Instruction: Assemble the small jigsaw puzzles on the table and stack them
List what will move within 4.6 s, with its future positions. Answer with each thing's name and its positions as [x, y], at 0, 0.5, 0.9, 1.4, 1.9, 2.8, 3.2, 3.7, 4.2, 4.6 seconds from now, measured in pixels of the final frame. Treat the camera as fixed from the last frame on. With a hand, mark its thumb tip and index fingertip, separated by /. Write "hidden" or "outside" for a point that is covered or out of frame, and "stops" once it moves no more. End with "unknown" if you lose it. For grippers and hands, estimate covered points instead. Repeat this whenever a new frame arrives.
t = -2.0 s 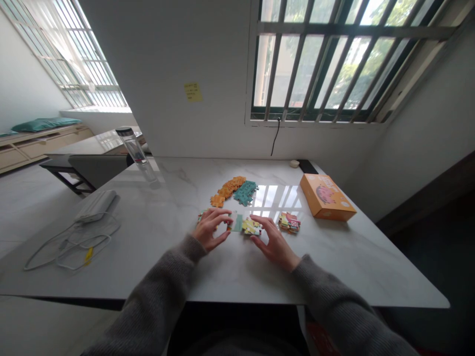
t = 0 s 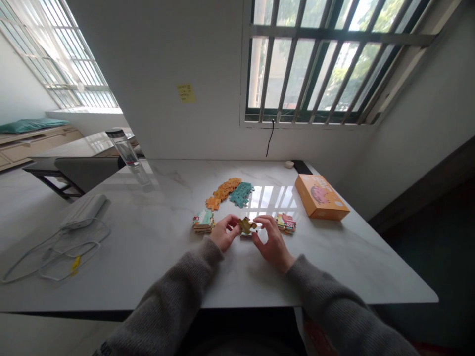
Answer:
yellow-green puzzle piece: [247, 225] [250, 225] [253, 223] [257, 227] [283, 219] stops
pale blue-green puzzle piece: hidden hidden [248, 230] [248, 230] [248, 230] [249, 229] [250, 229] [205, 218] stops
left hand: [245, 227]/[241, 224] [248, 234]/[246, 217] [247, 234]/[248, 224] [247, 237]/[248, 222] [242, 237]/[245, 228] [242, 233]/[246, 230] [245, 236]/[248, 232] [201, 223]/[208, 216] [198, 224]/[203, 218] [201, 223]/[205, 213]
right hand: [255, 232]/[253, 221] [254, 226]/[259, 229] [258, 225]/[257, 220] [263, 233]/[261, 225] [290, 226]/[288, 223] [255, 236]/[249, 231] stops

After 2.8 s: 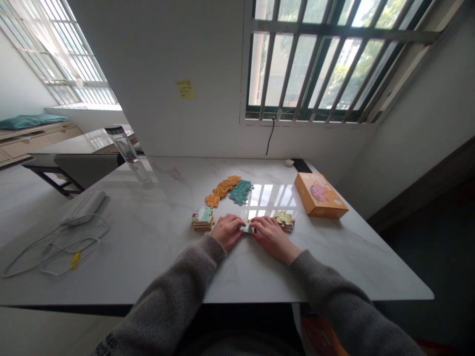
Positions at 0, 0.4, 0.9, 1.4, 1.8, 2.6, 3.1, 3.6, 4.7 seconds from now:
pale blue-green puzzle piece: [247, 226] [248, 226] [204, 215] stops
pink patterned puzzle piece: hidden hidden [246, 227] [246, 227] [246, 227] [247, 228] [283, 216] stops
left hand: [241, 230]/[245, 227] [243, 234]/[247, 230] [200, 221]/[207, 214] [197, 221]/[202, 216] [200, 220]/[204, 211] [240, 234]/[245, 227] [237, 235]/[244, 223] [245, 235]/[247, 223] [242, 225]/[245, 218]
right hand: [254, 234]/[248, 228] [256, 234]/[250, 231] [256, 232]/[250, 225] [254, 233]/[248, 231] [254, 233]/[250, 228] [252, 237]/[248, 230] [291, 222]/[287, 219] [261, 234]/[253, 232] [250, 227]/[254, 230]

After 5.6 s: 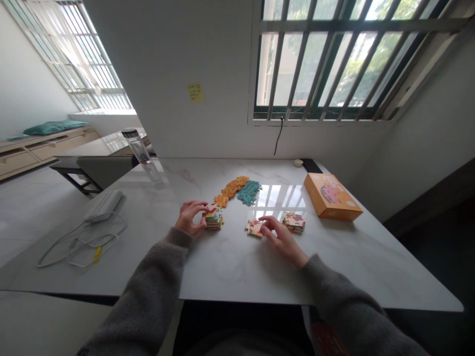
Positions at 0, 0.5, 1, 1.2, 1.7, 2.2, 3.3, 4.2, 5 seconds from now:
pink, red and yellow puzzle piece: [255, 227] [255, 227] [255, 227] [255, 227] [255, 227] [254, 225] [211, 214] hidden hidden
cream and brown puzzle piece: hidden hidden hidden hidden hidden hidden [253, 228] [253, 228] [223, 212]
left hand: [203, 217]/[209, 212] [206, 221]/[212, 212] [209, 226]/[214, 207] [212, 228]/[218, 202] [212, 228]/[225, 212] [233, 235]/[242, 213] [206, 219]/[210, 213] [226, 227]/[232, 226] [220, 219]/[227, 214]
right hand: [263, 227]/[258, 222] [262, 232]/[259, 231] [260, 235]/[259, 231] [260, 235]/[259, 230] [261, 235]/[257, 227] [259, 234]/[257, 220] [266, 229]/[263, 214] [262, 236]/[257, 231] [265, 232]/[260, 227]

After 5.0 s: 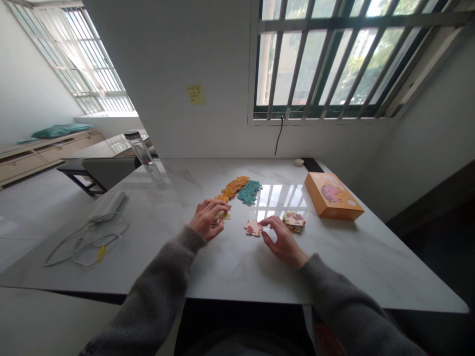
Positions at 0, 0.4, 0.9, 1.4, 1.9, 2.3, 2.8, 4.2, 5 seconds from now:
cream and brown puzzle piece: [223, 213] [214, 214] [214, 215] [211, 214] [211, 214] [211, 214] [211, 214] [211, 214] hidden
pale pink puzzle piece: [253, 228] [253, 228] [253, 228] [249, 230] [251, 232] [291, 217] stops
cream and brown puzzle piece: hidden hidden hidden hidden hidden [254, 229] [254, 229] [249, 237] [211, 212]
left hand: [220, 220]/[227, 214] [208, 218]/[214, 213] [209, 220]/[213, 217] [243, 243]/[248, 231] [247, 243]/[249, 236] [244, 242]/[249, 230] [243, 240]/[249, 233] [247, 245]/[247, 241] [193, 206]/[198, 203]
right hand: [265, 232]/[260, 227] [263, 233]/[257, 230] [260, 234]/[257, 226] [256, 238]/[253, 227] [256, 243]/[251, 235] [297, 223]/[293, 215] [300, 222]/[297, 217] [253, 242]/[248, 236] [220, 219]/[217, 213]

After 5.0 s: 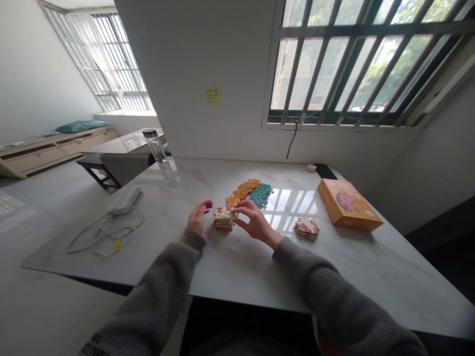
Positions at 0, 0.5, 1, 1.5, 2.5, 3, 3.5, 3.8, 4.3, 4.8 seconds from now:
cream and brown puzzle piece: [225, 213] [224, 214] [224, 213] [222, 212] [224, 214] [214, 214] stops
tall stack of colorful puzzle pieces: [224, 221] [224, 221] [224, 220] [222, 219] [223, 220] [214, 218] stops
left hand: [207, 205]/[211, 203] [213, 202]/[221, 204] [217, 202]/[225, 207] [216, 200]/[224, 206] [216, 232]/[210, 206] [211, 227]/[200, 201] [230, 231]/[238, 226] [254, 225]/[258, 213] [246, 218]/[251, 213] [246, 219]/[252, 212]
right hand: [233, 220]/[231, 214] [232, 210]/[228, 205] [224, 209]/[220, 203] [229, 205]/[223, 203] [234, 228]/[232, 208] [223, 228]/[223, 208] [255, 235]/[247, 222] [259, 222]/[254, 208] [255, 201]/[260, 185] [255, 202]/[255, 189]

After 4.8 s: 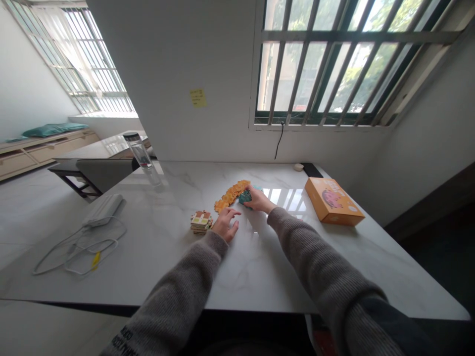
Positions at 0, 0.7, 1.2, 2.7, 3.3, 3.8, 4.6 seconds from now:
bunch of teal-backed puzzle pieces: [246, 197] [246, 222] [248, 221] [246, 221] [248, 226] stops
left hand: [236, 222]/[242, 214] [245, 235]/[243, 207] [245, 231]/[245, 209] [243, 228]/[246, 212] [246, 231]/[246, 213] [246, 227]/[245, 215] [243, 230]/[244, 222]
right hand: [245, 203]/[244, 190] [247, 230]/[241, 209] [252, 230]/[246, 208] [253, 228]/[246, 211] [254, 227]/[249, 219] [252, 231]/[247, 223] [255, 231]/[249, 215]

